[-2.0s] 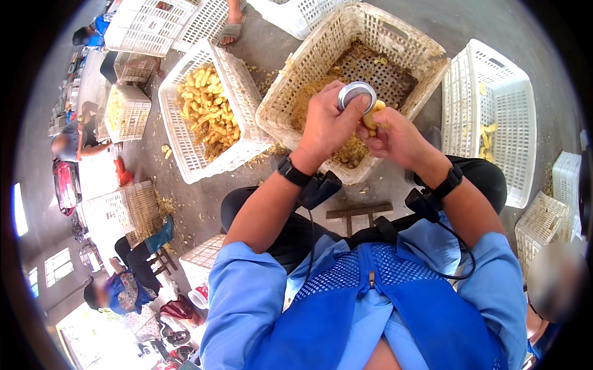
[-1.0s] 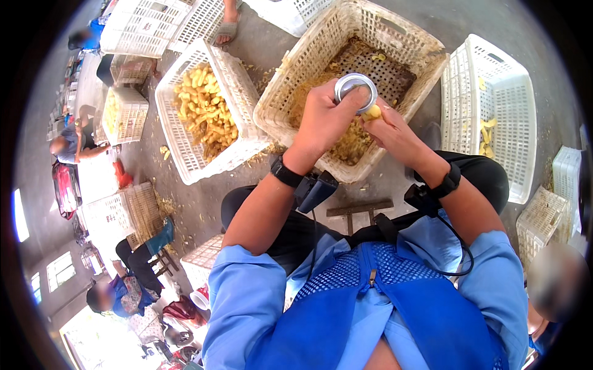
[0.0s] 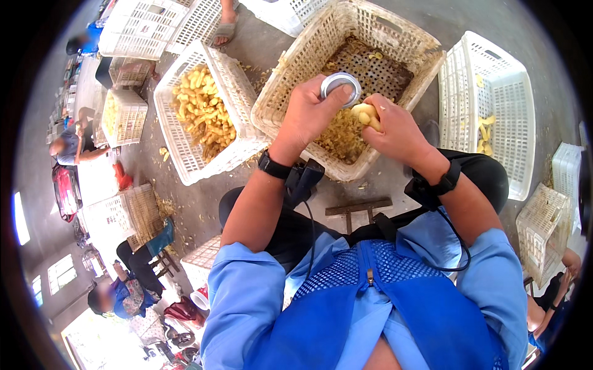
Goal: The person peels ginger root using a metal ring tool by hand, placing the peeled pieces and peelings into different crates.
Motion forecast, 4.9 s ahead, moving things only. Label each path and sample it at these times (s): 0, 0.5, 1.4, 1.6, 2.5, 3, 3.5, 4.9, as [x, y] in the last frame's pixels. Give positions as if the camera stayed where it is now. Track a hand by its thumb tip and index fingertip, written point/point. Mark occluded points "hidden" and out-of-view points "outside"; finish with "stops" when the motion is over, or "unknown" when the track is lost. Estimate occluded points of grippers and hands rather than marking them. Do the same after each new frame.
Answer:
metal ring peeling tool: [340, 90] [354, 99] [330, 83] [348, 90] [348, 91] [361, 96] [358, 95] [359, 86]
knobby piece of ginger: [367, 116] [369, 117] [367, 113] [370, 110] [364, 112] [372, 111] [372, 109] [378, 96]
left hand: [348, 91]/[348, 91] [361, 101]/[363, 103] [342, 83]/[345, 85] [348, 88]/[349, 89] [356, 92]/[353, 88] [367, 100]/[365, 91] [364, 97]/[361, 90] [366, 89]/[357, 89]
right hand: [367, 124]/[371, 111] [368, 124]/[373, 113] [366, 123]/[375, 108] [365, 121]/[371, 111] [351, 122]/[354, 127] [360, 124]/[361, 127] [362, 118]/[366, 111] [378, 109]/[382, 91]

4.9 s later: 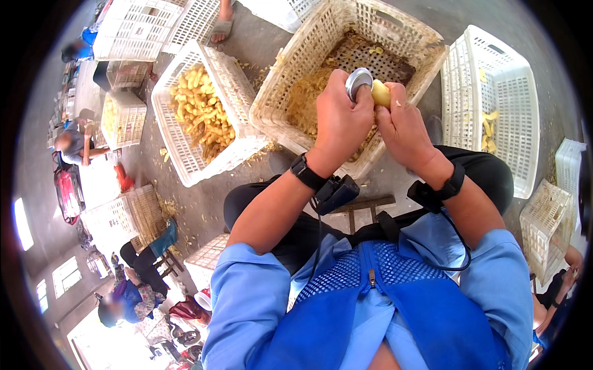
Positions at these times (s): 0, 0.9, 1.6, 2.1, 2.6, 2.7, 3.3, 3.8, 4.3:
metal ring peeling tool: [359, 84] [351, 72] [362, 76] [355, 98] [308, 73] [343, 85] [316, 74] [343, 68] [356, 69]
knobby piece of ginger: [380, 94] [371, 115] [360, 133] [371, 115] [371, 109] [373, 109] [374, 111] [371, 110] [366, 113]
left hand: [367, 88]/[358, 88] [357, 73]/[354, 75] [371, 76]/[369, 77] [362, 101]/[357, 95] [322, 76]/[322, 75] [352, 88]/[352, 88] [331, 76]/[331, 84] [348, 71]/[349, 72] [367, 69]/[365, 70]
right hand: [380, 108]/[384, 89] [355, 124]/[354, 112] [369, 126]/[349, 130] [377, 112]/[361, 111] [376, 107]/[363, 111] [377, 108]/[366, 112] [378, 112]/[368, 115] [372, 120]/[370, 104] [372, 109]/[353, 97]

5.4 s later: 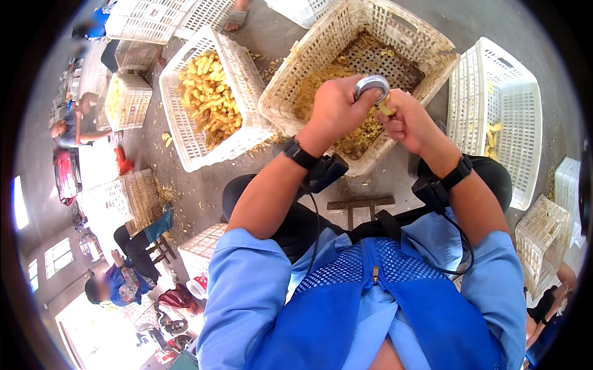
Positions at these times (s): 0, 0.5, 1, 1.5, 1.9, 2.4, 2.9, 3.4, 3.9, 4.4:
metal ring peeling tool: [372, 90] [372, 88] [373, 81] [362, 81] [367, 82] [368, 81] [366, 79] [373, 85] [372, 88] [374, 91]
knobby piece of ginger: [384, 107] [385, 100] [389, 98] [386, 95] [389, 98] [394, 94] [389, 95] [391, 97] [392, 97] [396, 99]
left hand: [377, 94]/[374, 90] [377, 90]/[373, 85] [382, 83]/[382, 89] [370, 82]/[372, 87] [377, 84]/[377, 86] [367, 80]/[371, 82] [373, 80]/[372, 80] [380, 87]/[379, 86] [383, 93]/[380, 86] [384, 96]/[380, 89]
right hand: [386, 102]/[389, 104] [388, 101]/[390, 104] [390, 102]/[387, 98] [390, 98]/[384, 98] [392, 100]/[387, 96] [394, 101]/[390, 87] [393, 98]/[388, 90] [395, 89]/[386, 95] [399, 91]/[390, 96] [402, 95]/[392, 97]

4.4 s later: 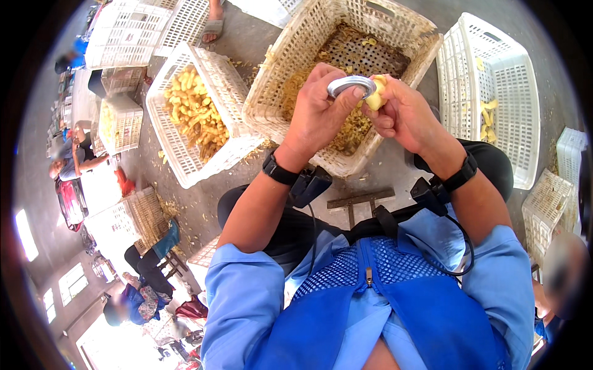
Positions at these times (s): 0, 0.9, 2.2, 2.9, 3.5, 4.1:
metal ring peeling tool: [351, 89] [339, 74] [337, 61] [335, 75] [344, 83] [351, 81]
knobby piece of ginger: [375, 93] [368, 99] [375, 90] [363, 95] stops
left hand: [362, 92]/[358, 85] [347, 76]/[339, 80] [338, 58]/[340, 59] [341, 75]/[342, 75] [351, 86]/[343, 90] [354, 85]/[343, 89]
right hand: [381, 89]/[371, 91] [381, 98]/[369, 99] [385, 93]/[371, 84] [361, 106]/[356, 109] [359, 110]/[361, 111] [357, 110]/[367, 116]

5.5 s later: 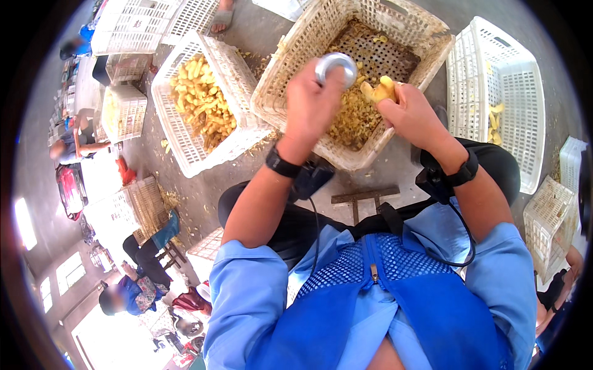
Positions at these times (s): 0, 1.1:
right hand: [378, 103]/[387, 112] [381, 96]/[377, 104]

